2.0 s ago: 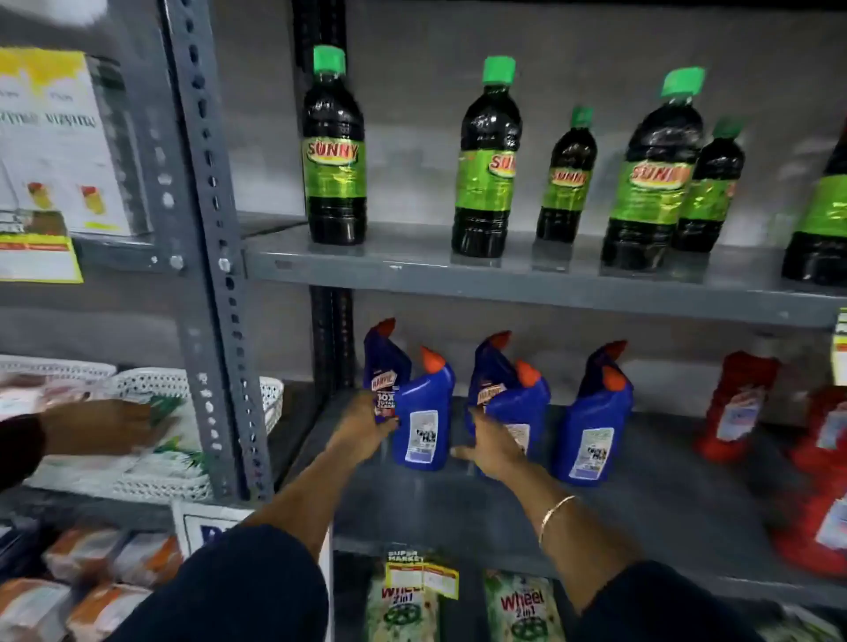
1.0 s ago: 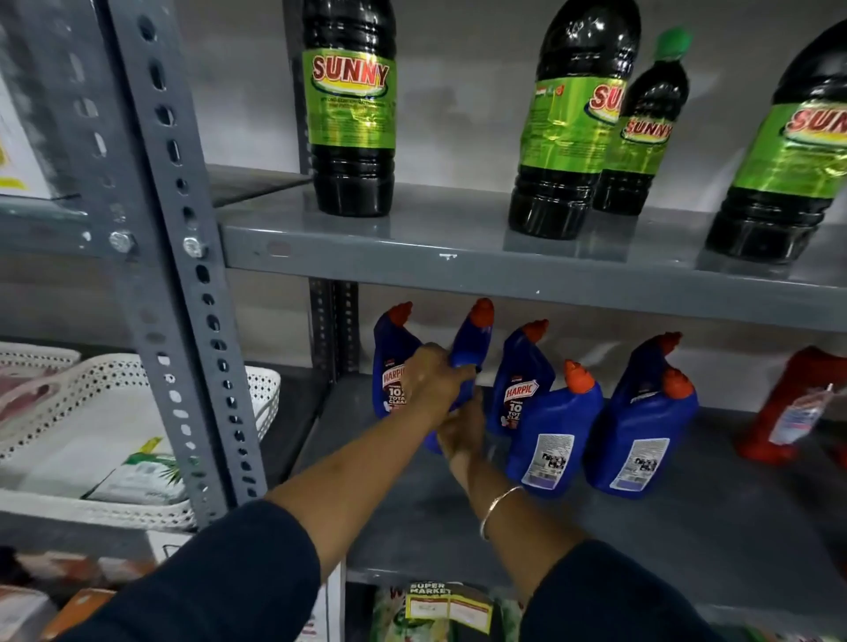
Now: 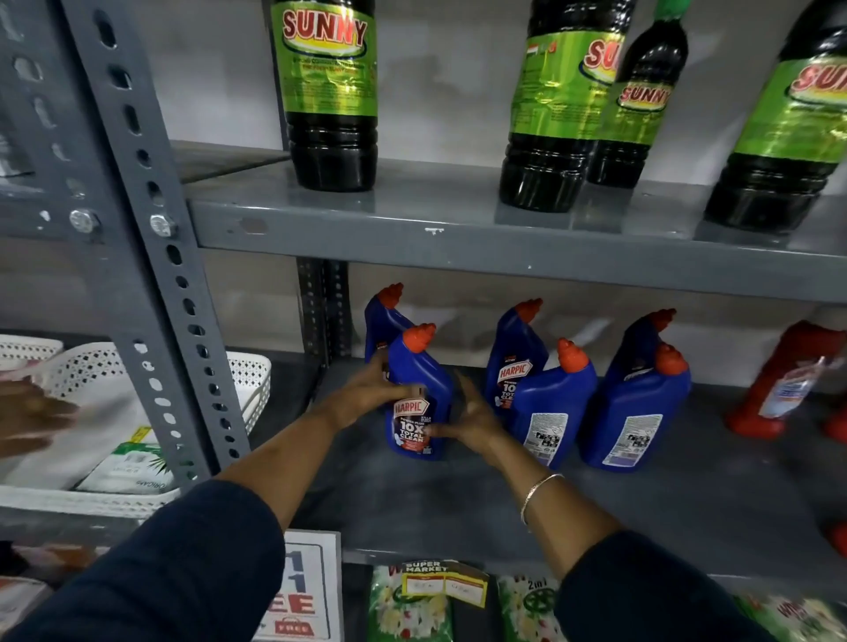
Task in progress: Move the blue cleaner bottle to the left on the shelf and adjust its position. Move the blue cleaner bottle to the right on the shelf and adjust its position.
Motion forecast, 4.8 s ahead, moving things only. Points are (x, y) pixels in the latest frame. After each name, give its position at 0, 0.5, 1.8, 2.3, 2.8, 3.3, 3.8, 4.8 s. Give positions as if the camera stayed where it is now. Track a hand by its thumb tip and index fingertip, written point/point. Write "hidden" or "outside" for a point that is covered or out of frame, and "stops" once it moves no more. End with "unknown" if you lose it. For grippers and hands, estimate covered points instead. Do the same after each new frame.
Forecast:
blue Harpic cleaner bottle: (552, 408) (549, 413) (532, 388) (544, 406) (552, 403) stops
blue Harpic cleaner bottle: (635, 413) (635, 413) (635, 413) (635, 413) (635, 413) (639, 415) (668, 361) (663, 416)
left hand: (432, 393)/(414, 354) (538, 388)/(523, 349) (529, 394)/(524, 361) (560, 410)/(532, 379) (582, 399)/(528, 357) (644, 415)/(624, 384) (687, 359)/(647, 360) (661, 435)/(640, 408)
right hand: (420, 433)/(445, 380) (538, 446)/(567, 429) (531, 439)/(541, 398) (550, 449)/(554, 414) (584, 441)/(580, 428) (625, 456)/(636, 418) (621, 425)/(667, 378) (663, 462)/(642, 425)

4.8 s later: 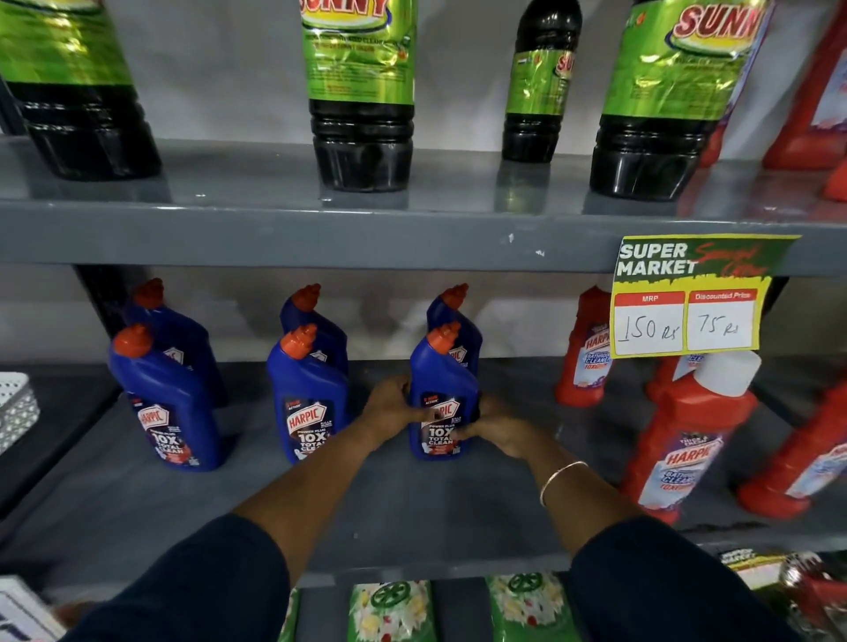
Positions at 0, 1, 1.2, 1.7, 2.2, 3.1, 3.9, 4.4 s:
blue Harpic cleaner bottle: (165, 405) (165, 405) (165, 405) (165, 405) (165, 405) (158, 422) (95, 472) (87, 472)
blue Harpic cleaner bottle: (307, 397) (307, 397) (309, 405) (305, 432) (314, 461) stops
blue Harpic cleaner bottle: (443, 397) (464, 438) stops
left hand: (436, 417)/(429, 391) (322, 461)/(304, 463) (300, 435)/(283, 412) (295, 470)/(302, 438) (258, 517)/(247, 463) (134, 457)/(137, 437) (54, 522)/(75, 477) (42, 519)/(64, 477)
right hand: (448, 444)/(444, 406) (401, 533)/(412, 542) (325, 452)/(343, 426) (313, 468)/(332, 446) (307, 557)/(331, 557) (156, 476)/(185, 440) (99, 525)/(135, 498) (98, 520)/(138, 487)

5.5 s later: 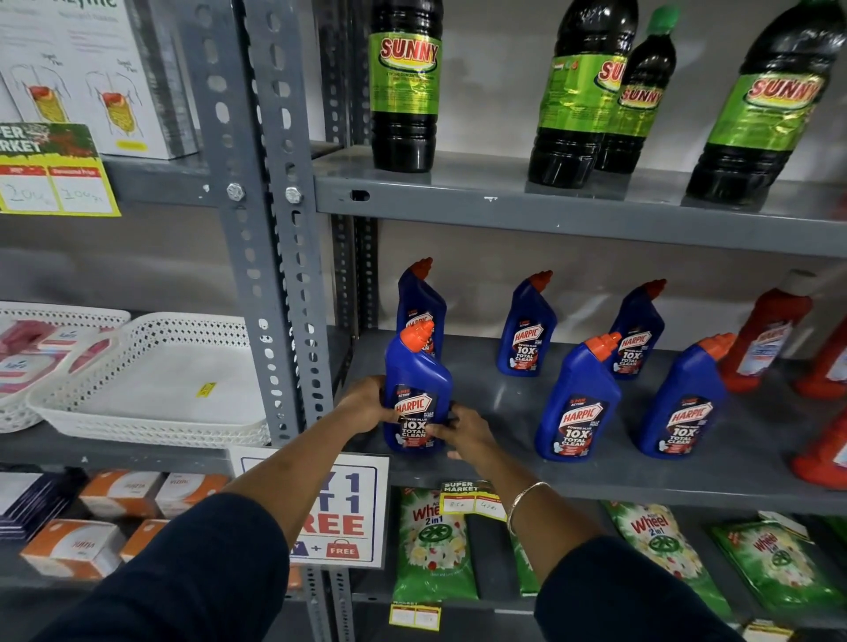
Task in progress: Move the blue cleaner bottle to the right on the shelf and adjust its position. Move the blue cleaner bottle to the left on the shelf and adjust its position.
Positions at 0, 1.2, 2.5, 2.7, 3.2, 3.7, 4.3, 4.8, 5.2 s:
blue Harpic cleaner bottle: (580, 402) (575, 400) (553, 403) stops
blue Harpic cleaner bottle: (683, 401) (683, 401) (683, 401) (683, 401) (683, 401) (683, 401) (689, 408) (696, 411) (695, 413)
left hand: (401, 421)/(398, 395) (561, 437)/(541, 417) (538, 436)/(528, 418) (539, 437)/(528, 418) (538, 437)/(526, 417) (633, 449)/(620, 435) (682, 438)/(665, 432) (683, 442)/(664, 430) (681, 440)/(660, 424)
right hand: (426, 430)/(435, 413) (572, 447)/(586, 429) (561, 449)/(573, 427) (561, 449)/(572, 428) (560, 448)/(571, 427) (698, 450)/(720, 441) (699, 445)/(699, 433) (710, 449)/(712, 437) (708, 450)/(713, 438)

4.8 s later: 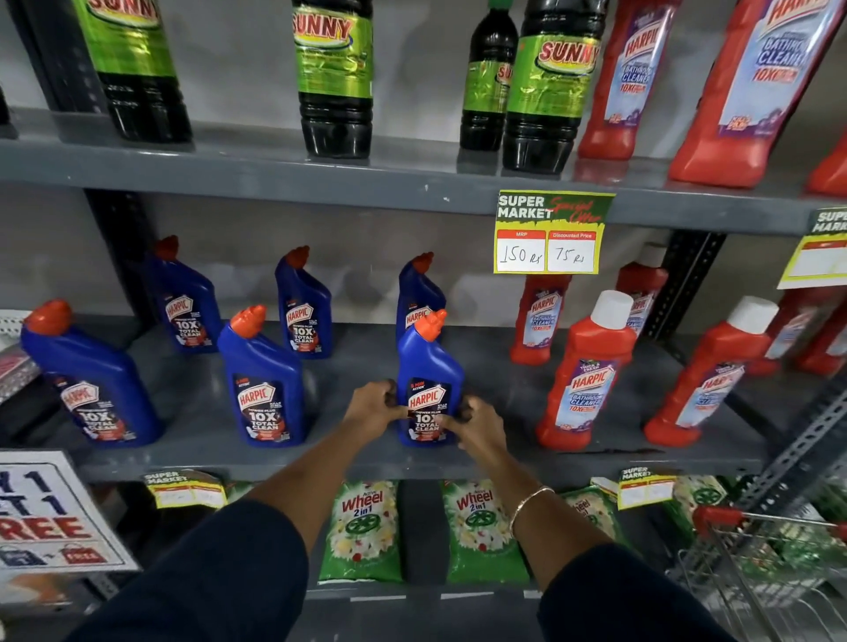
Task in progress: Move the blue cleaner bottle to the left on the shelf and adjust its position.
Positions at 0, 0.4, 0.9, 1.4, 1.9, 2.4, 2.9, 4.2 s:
left hand: (408, 414)/(398, 404) (405, 412)/(397, 397) (401, 412)/(392, 398) (399, 412)/(392, 401) (398, 414)/(392, 402) (397, 413)/(392, 401) (353, 430)/(349, 432) (256, 433)/(252, 413)
right hand: (430, 420)/(450, 407) (428, 420)/(450, 409) (424, 419)/(444, 408) (434, 419)/(447, 412) (435, 420)/(446, 412) (433, 421)/(444, 418) (421, 415)/(444, 426) (284, 437)/(303, 421)

